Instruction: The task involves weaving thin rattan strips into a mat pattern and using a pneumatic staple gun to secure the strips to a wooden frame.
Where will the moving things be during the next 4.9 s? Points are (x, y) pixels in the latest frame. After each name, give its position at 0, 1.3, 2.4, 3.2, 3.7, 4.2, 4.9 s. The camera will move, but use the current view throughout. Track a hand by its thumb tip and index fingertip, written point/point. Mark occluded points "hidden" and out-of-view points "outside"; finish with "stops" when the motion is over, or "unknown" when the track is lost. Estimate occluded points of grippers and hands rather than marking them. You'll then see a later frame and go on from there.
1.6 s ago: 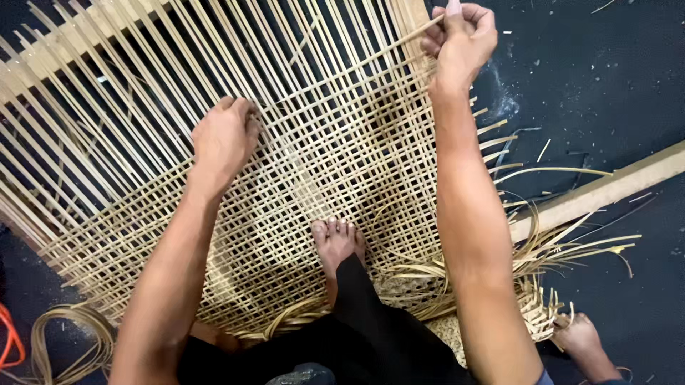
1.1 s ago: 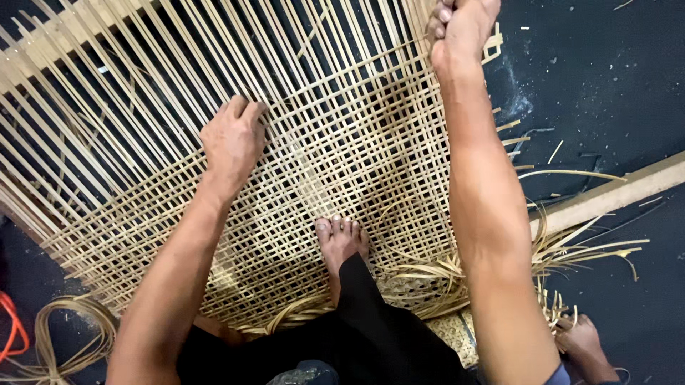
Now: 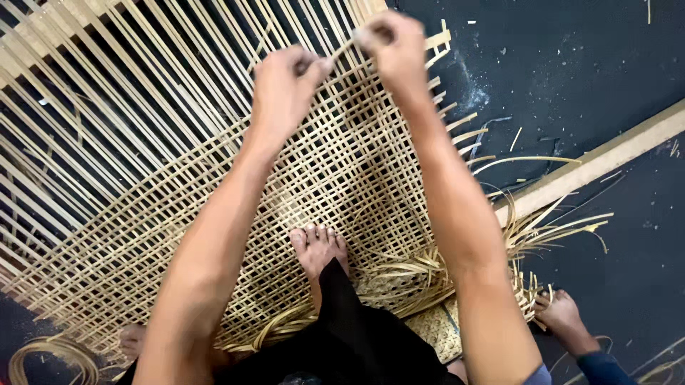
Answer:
thin rattan strip: (342, 49) (308, 62) (313, 52) (323, 49) (324, 48) (332, 43) (367, 48)
left hand: (326, 63)/(324, 75) (298, 76)/(305, 85) (298, 69)/(300, 70) (303, 71)/(308, 76) (303, 68)/(305, 70) (305, 67)/(310, 63) (326, 105)/(321, 65)
right hand: (357, 32)/(354, 38) (320, 50)/(318, 53) (327, 31)/(338, 25) (344, 26)/(364, 20) (347, 28)/(372, 14) (355, 21)/(367, 7) (405, 14)/(428, 27)

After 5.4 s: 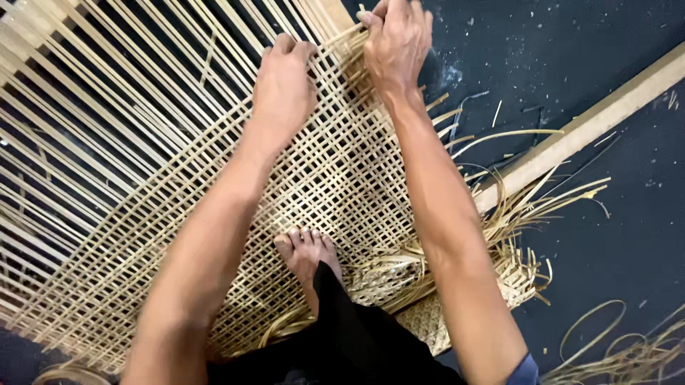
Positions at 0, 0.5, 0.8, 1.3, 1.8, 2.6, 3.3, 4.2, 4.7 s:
thin rattan strip: (337, 38) (328, 32) (331, 33) (331, 21) (342, 27) (317, 57) hidden hidden hidden
left hand: (290, 85)/(314, 52) (321, 44)/(327, 38) (330, 45)/(334, 42) (309, 47)/(330, 43) (306, 52)/(328, 32) (303, 88)/(314, 78) (41, 343)/(51, 331) outside outside
right hand: (368, 9)/(378, 17) (339, 17)/(334, 15) (323, 21)/(335, 16) (350, 8)/(357, 9) (373, 12)/(374, 9) (325, 30)/(344, 35) (57, 332)/(62, 318) outside outside

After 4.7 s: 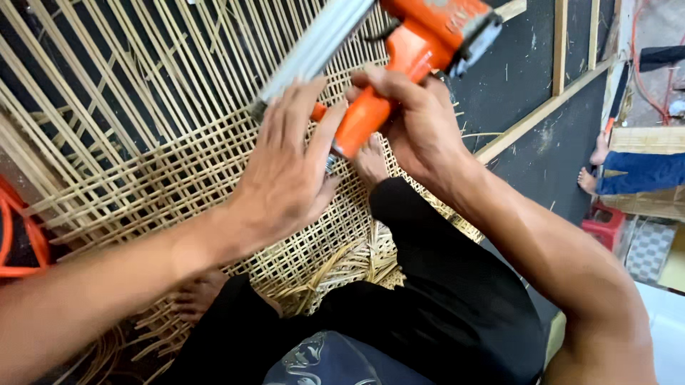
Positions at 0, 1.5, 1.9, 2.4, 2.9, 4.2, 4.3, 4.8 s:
orange pneumatic staple gun: (391, 59) (469, 95) (445, 131) (476, 70) (491, 65) (472, 95) (475, 91) (504, 46)
orange air hose: (19, 230) (324, 100) (295, 151) (425, 31) outside outside outside outside
left hand: (337, 173)/(341, 102) (391, 33)/(390, 34) (390, 39)/(390, 39) (407, 45)/(405, 47) (416, 53)/(418, 46) (427, 36)/(425, 33) (426, 35)/(427, 35) (426, 41)/(426, 31)
right hand: (373, 80)/(366, 74) (474, 106)/(461, 108) (448, 141)/(446, 143) (467, 75)/(474, 68) (448, 24)/(453, 35) (456, 108)/(461, 115) (455, 108)/(464, 113) (492, 67)/(472, 70)

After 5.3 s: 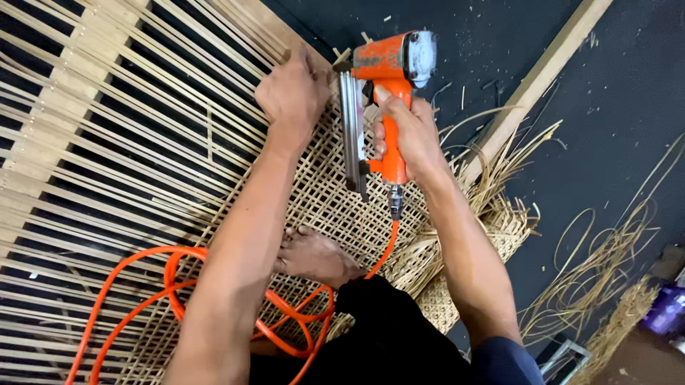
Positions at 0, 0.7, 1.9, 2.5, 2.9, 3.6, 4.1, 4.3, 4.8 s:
orange pneumatic staple gun: (383, 102) (376, 103) (42, 384) outside outside outside outside hidden hidden
orange air hose: (177, 273) (180, 289) outside outside outside outside outside stops
short rattan offcuts: hidden hidden hidden outside (68, 242) outside outside stops
left hand: (314, 73)/(305, 72) (313, 75)/(302, 61) outside (223, 312)/(216, 322) (159, 374)/(167, 367) outside outside outside outside
right hand: (377, 95)/(385, 116) (359, 102)/(367, 126) (355, 59)/(385, 22) outside (45, 262)/(50, 256) outside outside outside outside

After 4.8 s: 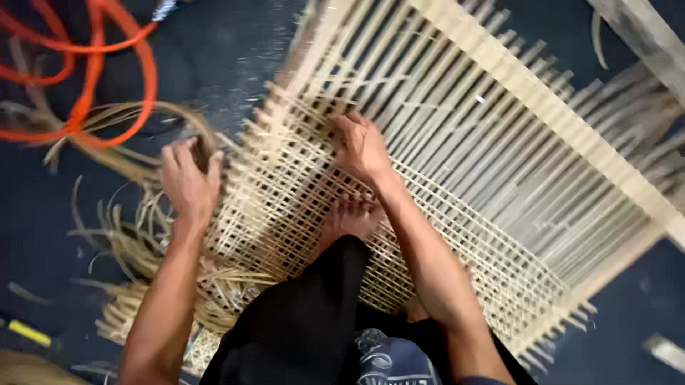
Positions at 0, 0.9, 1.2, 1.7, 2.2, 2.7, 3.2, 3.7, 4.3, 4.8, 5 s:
left hand: (213, 153)/(192, 143) (385, 175)/(385, 173) (426, 206)/(428, 200) (448, 222)/(458, 214) (475, 254)/(487, 243) (494, 247)/(503, 241) (437, 215)/(449, 207) (496, 254)/(500, 244) (507, 265)/(515, 255) (480, 215)/(494, 215) (402, 182)/(408, 179)
right hand: (339, 154)/(329, 123) (458, 207)/(437, 198) (476, 249)/(465, 226) (495, 245)/(487, 236) (537, 284)/(534, 271) (567, 304)/(557, 282) (472, 229)/(463, 215) (511, 252)/(511, 239) (569, 295)/(546, 276) (537, 261)/(534, 255) (462, 223)/(446, 202)

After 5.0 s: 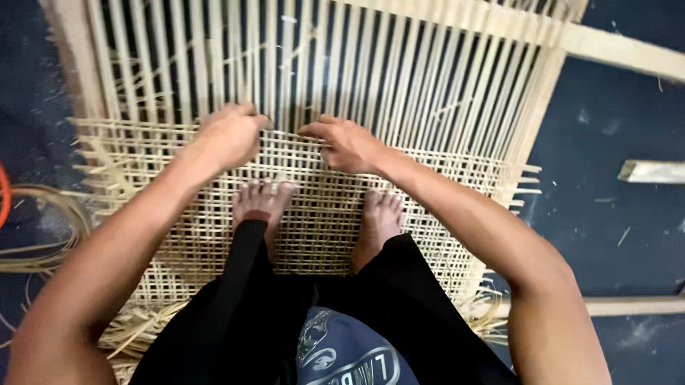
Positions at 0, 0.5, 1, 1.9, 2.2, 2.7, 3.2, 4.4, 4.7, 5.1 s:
thin rattan strip: hidden hidden hidden (72, 198) (56, 200) outside (41, 79) (63, 87) (72, 71) (54, 83)
left hand: (253, 139)/(263, 133) (217, 134)/(234, 123) (170, 150)/(175, 144) (78, 219)/(75, 222) (75, 235)/(74, 233) outside (19, 88)/(25, 90) (52, 93)/(47, 98) (62, 78)/(56, 82) (30, 86)/(32, 87)
right hand: (324, 149)/(299, 136) (265, 153)/(275, 138) (217, 142)/(209, 137) (155, 206)/(139, 198) (112, 207)/(49, 194) (139, 111)/(138, 118) (79, 87)/(81, 88) (97, 130)/(84, 80) (82, 113)/(86, 64) (82, 78)/(93, 85)

